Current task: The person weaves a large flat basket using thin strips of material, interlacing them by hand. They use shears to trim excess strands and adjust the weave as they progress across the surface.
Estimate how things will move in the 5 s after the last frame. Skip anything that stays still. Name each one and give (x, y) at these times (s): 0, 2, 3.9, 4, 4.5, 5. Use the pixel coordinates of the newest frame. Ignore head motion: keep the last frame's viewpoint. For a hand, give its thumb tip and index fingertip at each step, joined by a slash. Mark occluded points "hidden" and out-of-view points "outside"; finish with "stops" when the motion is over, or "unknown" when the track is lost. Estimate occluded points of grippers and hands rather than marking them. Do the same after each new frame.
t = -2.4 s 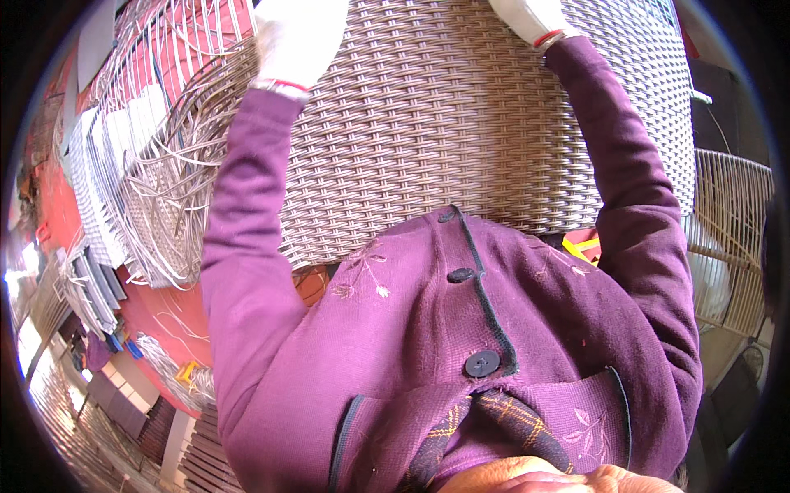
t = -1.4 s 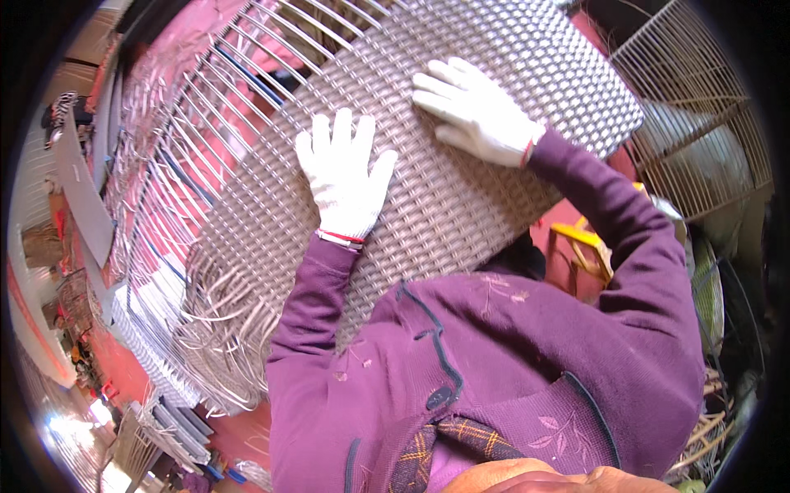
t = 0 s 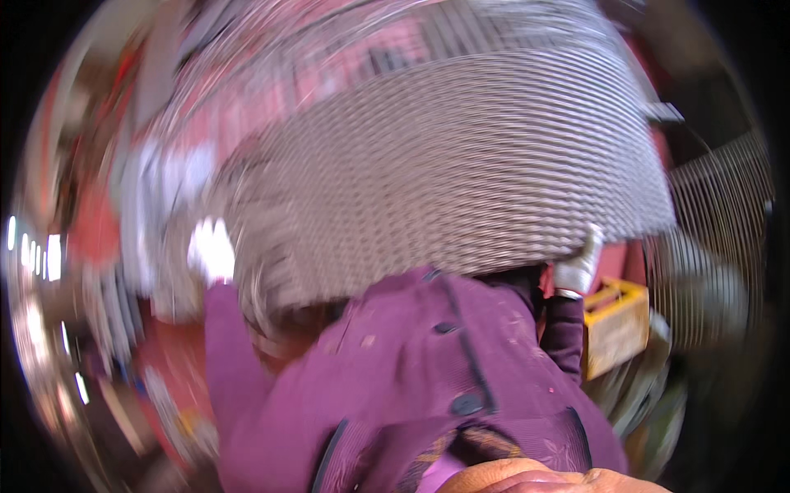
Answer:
large woven wicker panel: (432, 166) (308, 227) (451, 249) (463, 241) (434, 253) (421, 247)
left hand: (221, 226)/(208, 221) (311, 248)/(301, 225) (451, 234)/(455, 220) (451, 248)/(453, 235) (458, 285)/(459, 264) (440, 263)/(439, 247)
right hand: (592, 235)/(584, 219) (554, 259)/(547, 186) (559, 212)/(526, 214) (559, 215)/(526, 203) (569, 208)/(539, 183) (557, 206)/(535, 188)

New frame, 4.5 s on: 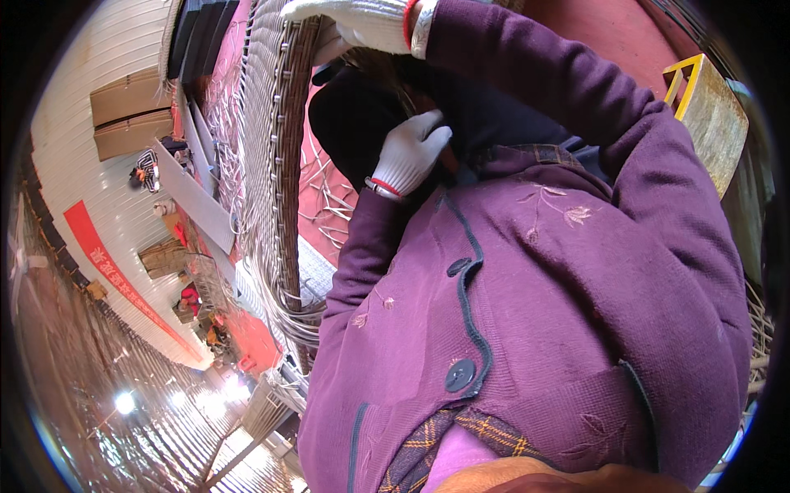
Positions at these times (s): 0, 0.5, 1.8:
large woven wicker panel: (269, 129) (272, 134) outside
left hand: (445, 130)/(438, 116) (416, 129)/(413, 119) (376, 61)/(365, 61)
right hand: (288, 7)/(281, 24) (309, 10)/(305, 21) (250, 15)/(265, 17)

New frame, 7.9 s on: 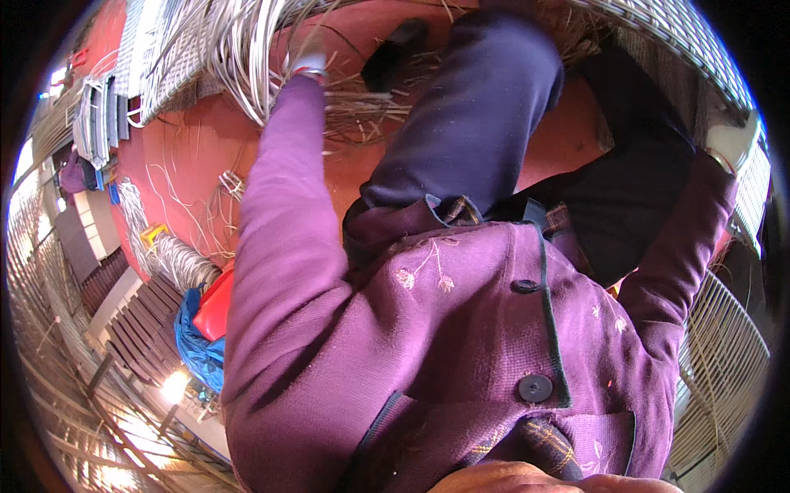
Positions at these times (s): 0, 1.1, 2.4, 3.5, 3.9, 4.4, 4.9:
large woven wicker panel: (654, 31) outside outside outside outside outside outside
left hand: (314, 30)/(304, 34) (327, 75)/(344, 57) outside/(129, 3) (121, 45)/(117, 44) (148, 88)/(146, 87) (197, 130)/(204, 115) (182, 86)/(181, 82)

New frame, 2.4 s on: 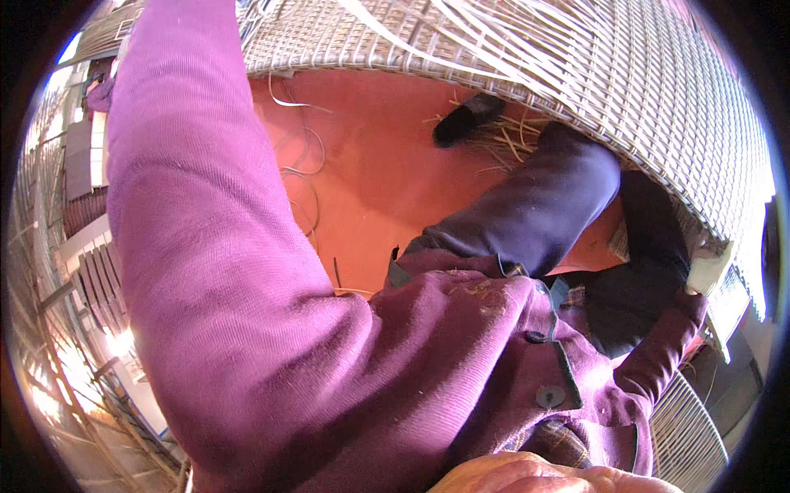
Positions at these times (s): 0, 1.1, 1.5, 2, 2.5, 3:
large woven wicker panel: (605, 68) (591, 64) (589, 54) (586, 41) (608, 90) (587, 82)
left hand: outside outside (230, 40)/(226, 37) (272, 110)/(283, 97) (269, 57)/(269, 51) outside
right hand: (730, 242)/(722, 231) (727, 235)/(721, 221) (717, 220)/(706, 207) (647, 204)/(632, 190) (647, 191)/(626, 173) (647, 159)/(631, 155)

